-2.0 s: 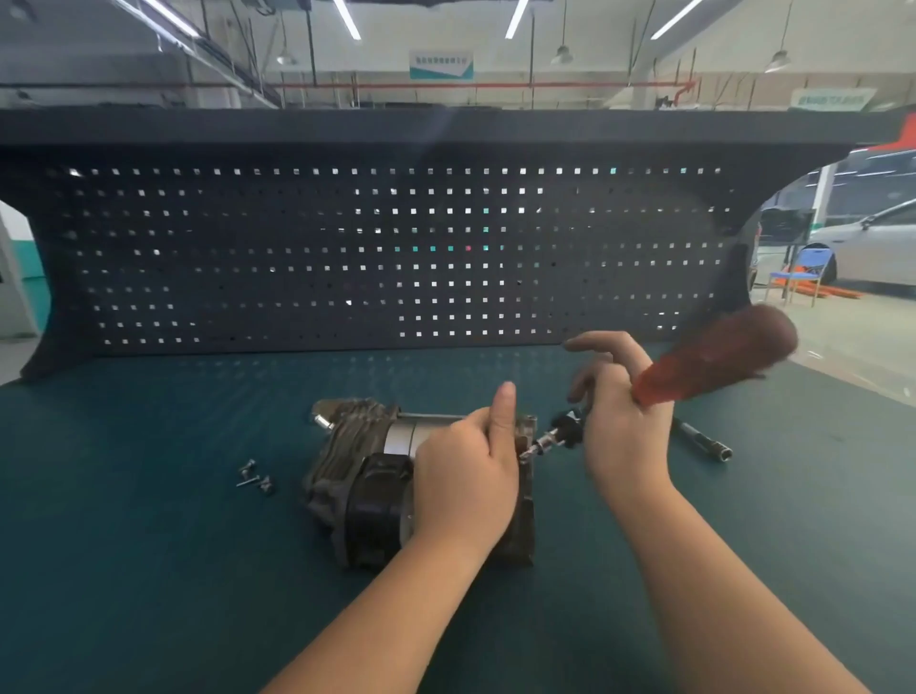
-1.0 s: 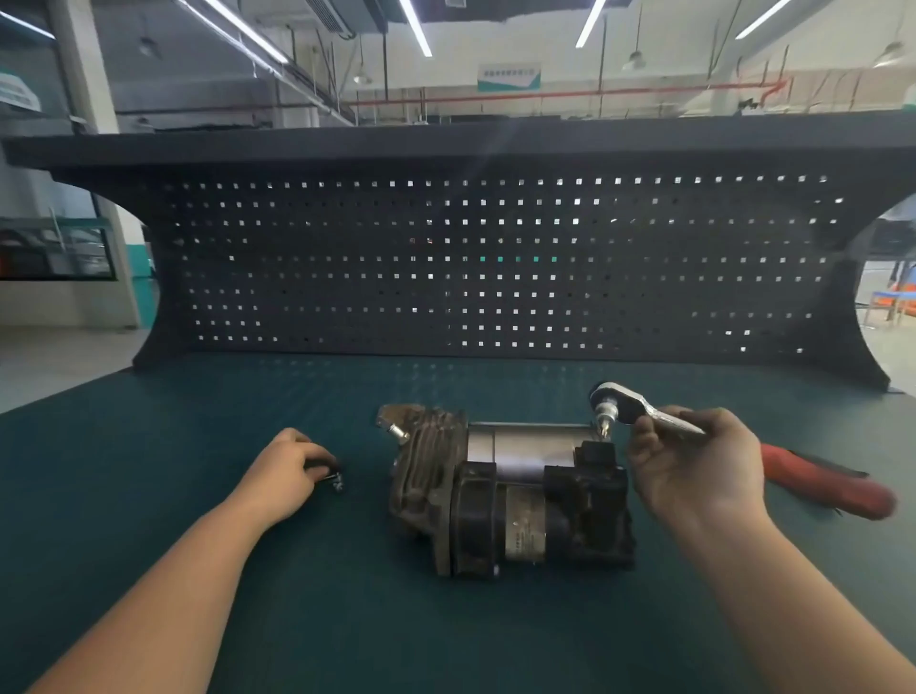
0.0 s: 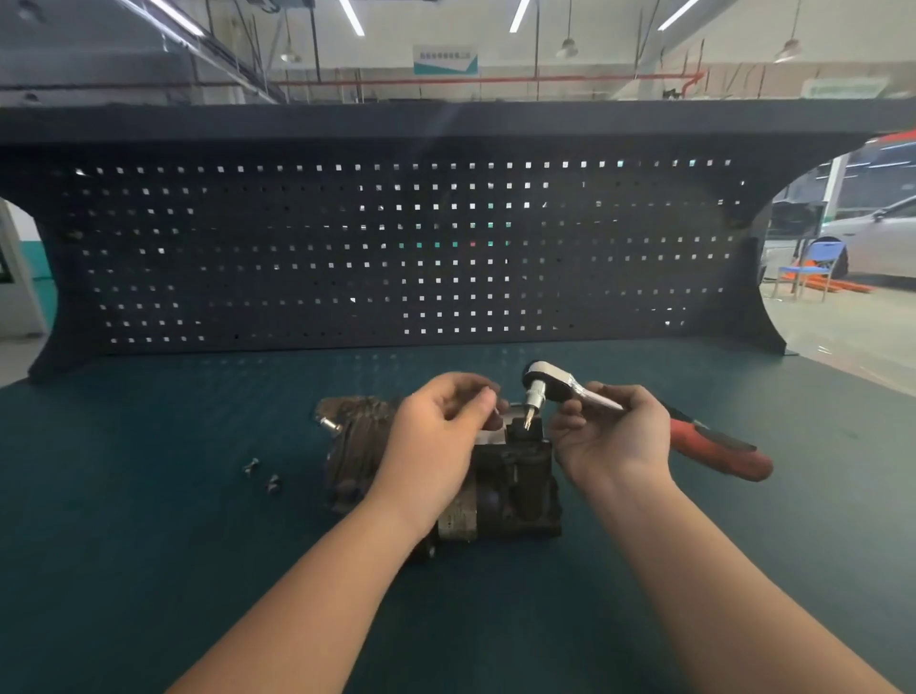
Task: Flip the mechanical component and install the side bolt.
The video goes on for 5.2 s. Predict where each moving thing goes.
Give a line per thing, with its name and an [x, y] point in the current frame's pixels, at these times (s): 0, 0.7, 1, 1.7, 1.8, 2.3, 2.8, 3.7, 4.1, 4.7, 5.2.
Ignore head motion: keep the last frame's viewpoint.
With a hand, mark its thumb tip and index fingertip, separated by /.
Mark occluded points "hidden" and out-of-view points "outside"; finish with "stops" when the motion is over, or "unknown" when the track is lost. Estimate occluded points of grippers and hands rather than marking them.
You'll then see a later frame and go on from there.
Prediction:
red-handled ratchet wrench: [651, 422] [659, 418] [661, 412] [680, 410] [673, 413] [650, 435] [651, 433] [660, 431] [662, 410] [660, 415] [589, 403]
left hand: [489, 391]/[506, 389] [506, 435]/[523, 425] [502, 439]/[522, 429] [506, 438]/[515, 436] [504, 437]/[516, 432] [535, 476]/[512, 442] [526, 455]/[514, 427] [506, 438]/[501, 452] [509, 436]/[516, 450] [537, 477]/[525, 447] [539, 471]/[505, 423]
right hand: [592, 393]/[592, 393] [595, 387]/[596, 388] [593, 381]/[596, 382] [611, 374]/[612, 375] [606, 380]/[608, 380] [589, 394]/[593, 393] [590, 395]/[595, 393] [597, 395]/[601, 391] [595, 378]/[596, 380] [595, 379]/[596, 382] [535, 356]/[522, 382]

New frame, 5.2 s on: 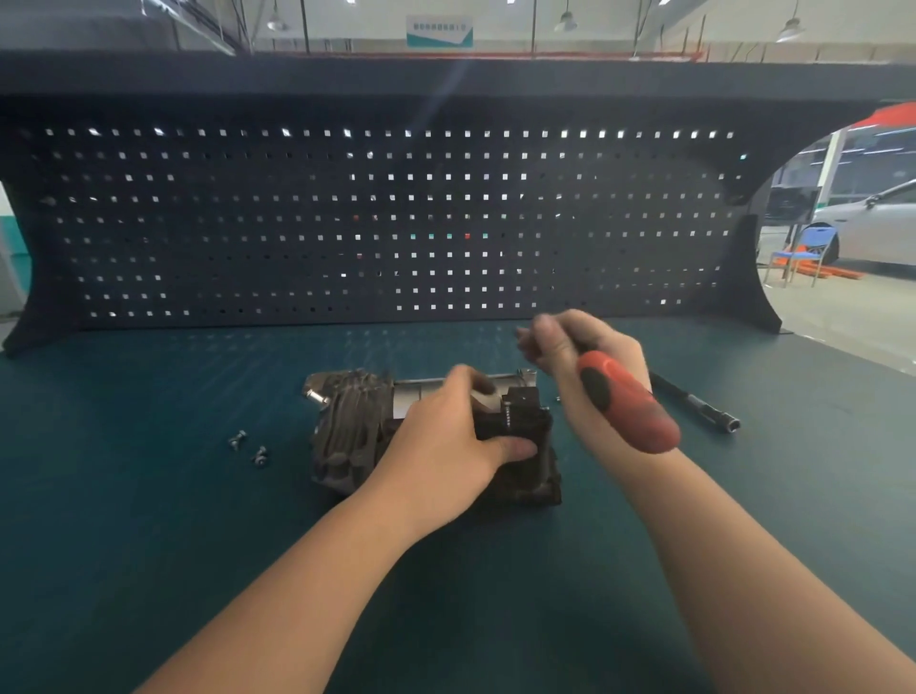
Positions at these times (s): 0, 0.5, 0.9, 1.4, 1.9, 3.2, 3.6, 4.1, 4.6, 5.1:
red-handled ratchet wrench: [591, 368] [582, 392] [584, 388] [555, 393] [538, 402] [668, 339] [661, 341] [668, 339] [664, 342] [661, 335]
left hand: [537, 440]/[502, 391] [536, 440]/[484, 371] [538, 444]/[489, 384] [538, 444]/[510, 429] [537, 441]/[516, 424] [525, 394]/[524, 383] [512, 402]/[526, 400] [488, 402]/[514, 401] [487, 401]/[514, 403] [516, 396]/[515, 402]
right hand: [536, 317]/[521, 347] [505, 407]/[492, 391] [508, 417]/[501, 406] [521, 412]/[511, 410] [512, 414]/[515, 420] [595, 309]/[608, 310] [584, 313]/[600, 305] [588, 318]/[605, 302] [588, 321]/[600, 307] [579, 316]/[586, 305]

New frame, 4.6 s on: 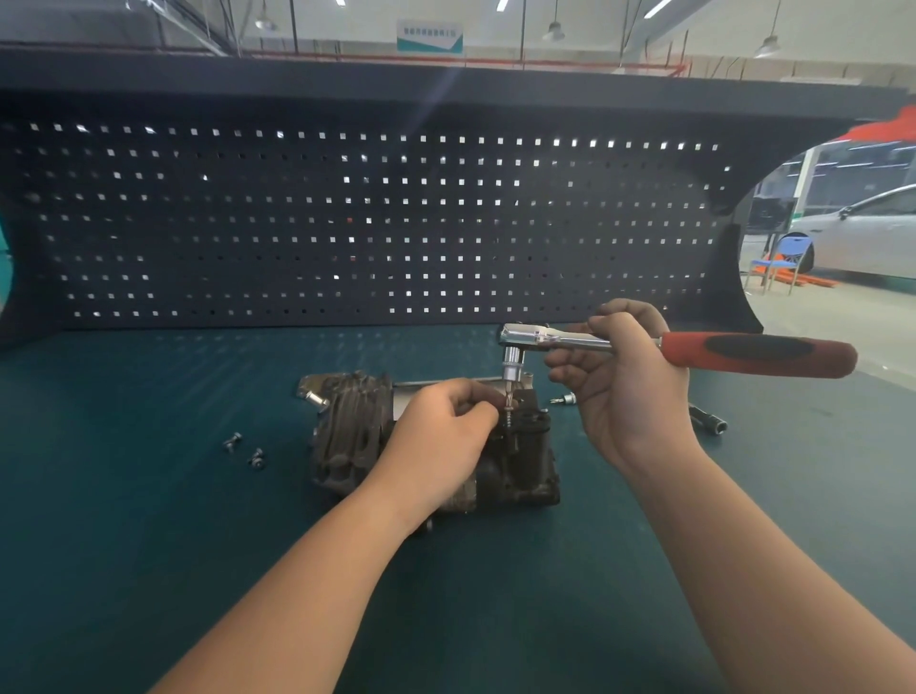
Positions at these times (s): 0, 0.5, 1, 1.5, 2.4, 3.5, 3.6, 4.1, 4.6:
red-handled ratchet wrench: [660, 346] [657, 340] [645, 332] [624, 326] [629, 334] [647, 322] [649, 324] [648, 332] [661, 335]
left hand: [488, 403]/[514, 405] [516, 398]/[516, 404] [492, 395]/[520, 382] [499, 397]/[515, 385] [502, 385]/[517, 385] [509, 410]/[517, 409] [509, 409]/[514, 408] [532, 448]/[512, 425] [531, 434]/[504, 421]
right hand: [586, 326]/[599, 312] [578, 321]/[586, 310] [578, 328]/[567, 308] [555, 306]/[563, 297] [565, 306]/[565, 314] [574, 295]/[580, 325] [576, 298]/[584, 329] [574, 302]/[584, 335] [586, 307]/[599, 337]

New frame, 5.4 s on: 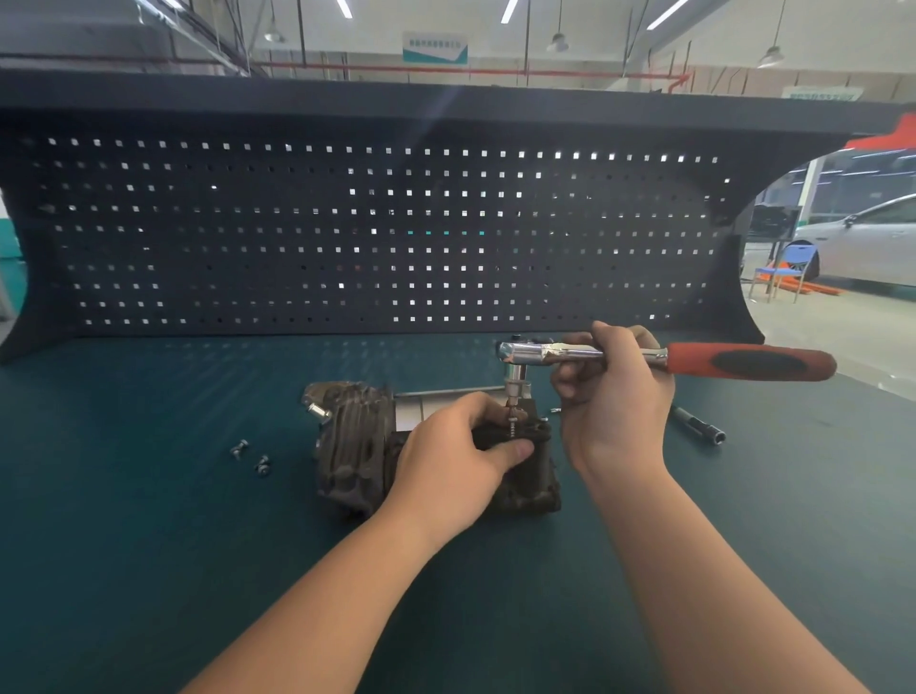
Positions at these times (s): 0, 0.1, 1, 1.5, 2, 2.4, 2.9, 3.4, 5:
red-handled ratchet wrench: [660, 358] [660, 357] [549, 401] [455, 410] [488, 396] [654, 382] [652, 365] [653, 379] [605, 385]
left hand: [528, 440]/[517, 424] [530, 440]/[514, 427] [530, 355]/[517, 420] [492, 366]/[502, 409] [499, 416]/[503, 380] [532, 384]/[538, 395] [533, 381]/[542, 390] [538, 375]/[542, 394] [530, 381]/[541, 405]
right hand: [589, 327]/[606, 353] [594, 322]/[606, 353] [509, 319]/[532, 356] [419, 344]/[483, 379] [482, 339]/[463, 254] [588, 332]/[586, 291] [591, 323]/[585, 305] [578, 321]/[560, 310] [542, 341]/[528, 297]

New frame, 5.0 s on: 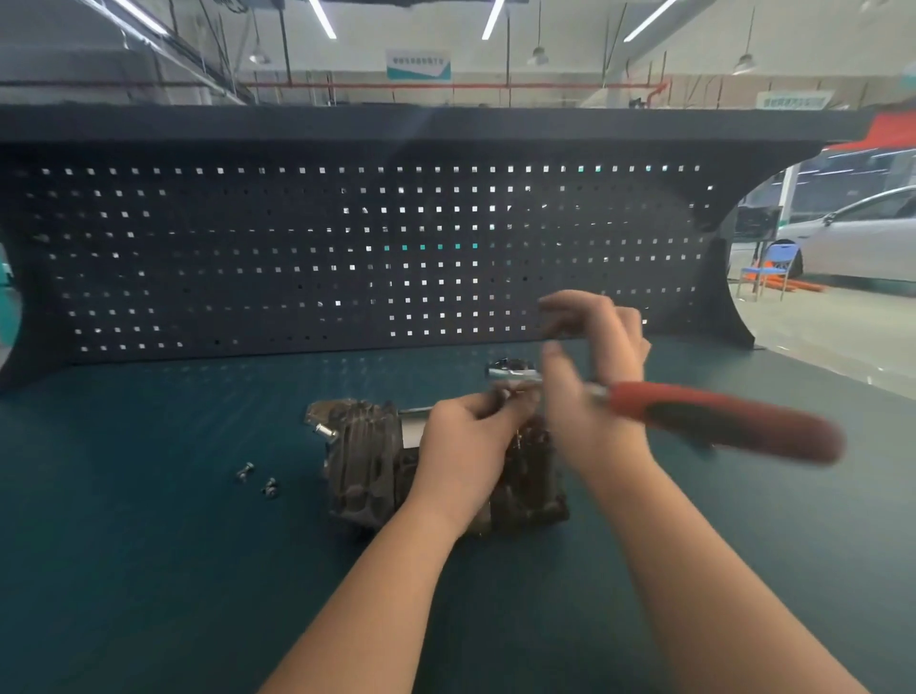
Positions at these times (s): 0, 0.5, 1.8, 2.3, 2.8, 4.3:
red-handled ratchet wrench: [608, 396] [547, 425] [635, 353] [646, 357] [645, 364] [506, 409]
left hand: [534, 394]/[546, 417] [523, 397]/[552, 399] [520, 385]/[532, 413] [517, 388]/[534, 378] [520, 392]/[535, 387] [506, 407]/[519, 429]
right hand: [545, 356]/[530, 314] [512, 369]/[482, 312] [596, 298]/[559, 357] [566, 325]/[568, 349] [569, 330]/[573, 364] [495, 380]/[453, 319]

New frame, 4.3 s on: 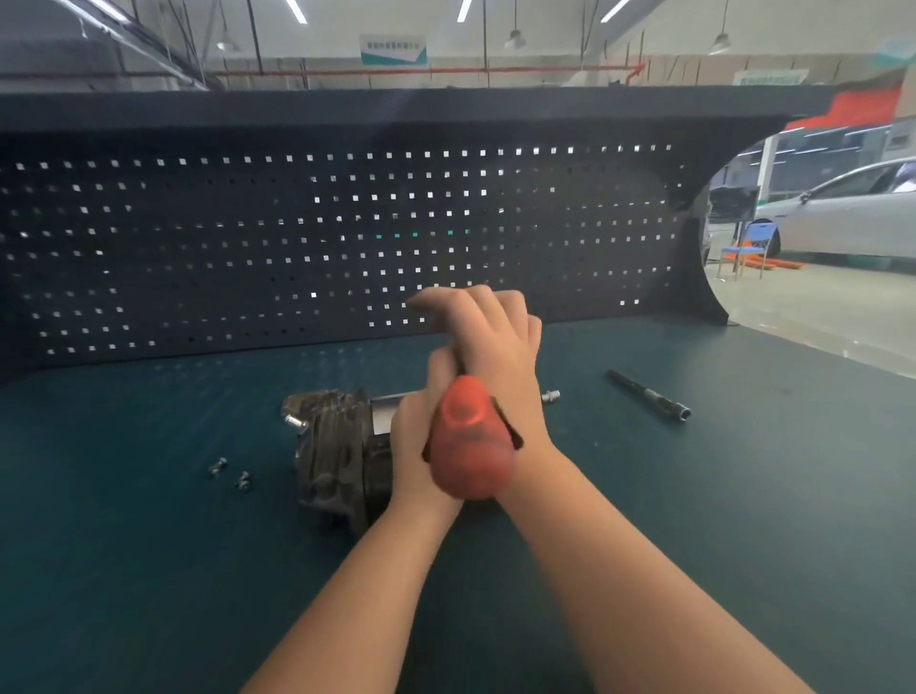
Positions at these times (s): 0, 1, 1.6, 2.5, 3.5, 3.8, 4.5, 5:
red-handled ratchet wrench: [467, 389] [494, 382] [597, 343] [484, 390] [532, 381] [611, 366] [604, 353] [613, 363]
left hand: [474, 388]/[484, 409] [450, 372]/[470, 366] [499, 372]/[505, 403] [487, 371]/[502, 407] [486, 379]/[505, 405] [501, 377]/[514, 388] [493, 376]/[506, 386] [505, 372]/[513, 387]
right hand: [455, 360]/[410, 301] [466, 346]/[440, 261] [524, 331]/[519, 345] [457, 344]/[427, 298] [505, 351]/[469, 276] [540, 333]/[521, 296] [540, 338]/[528, 266] [548, 337]/[534, 290]

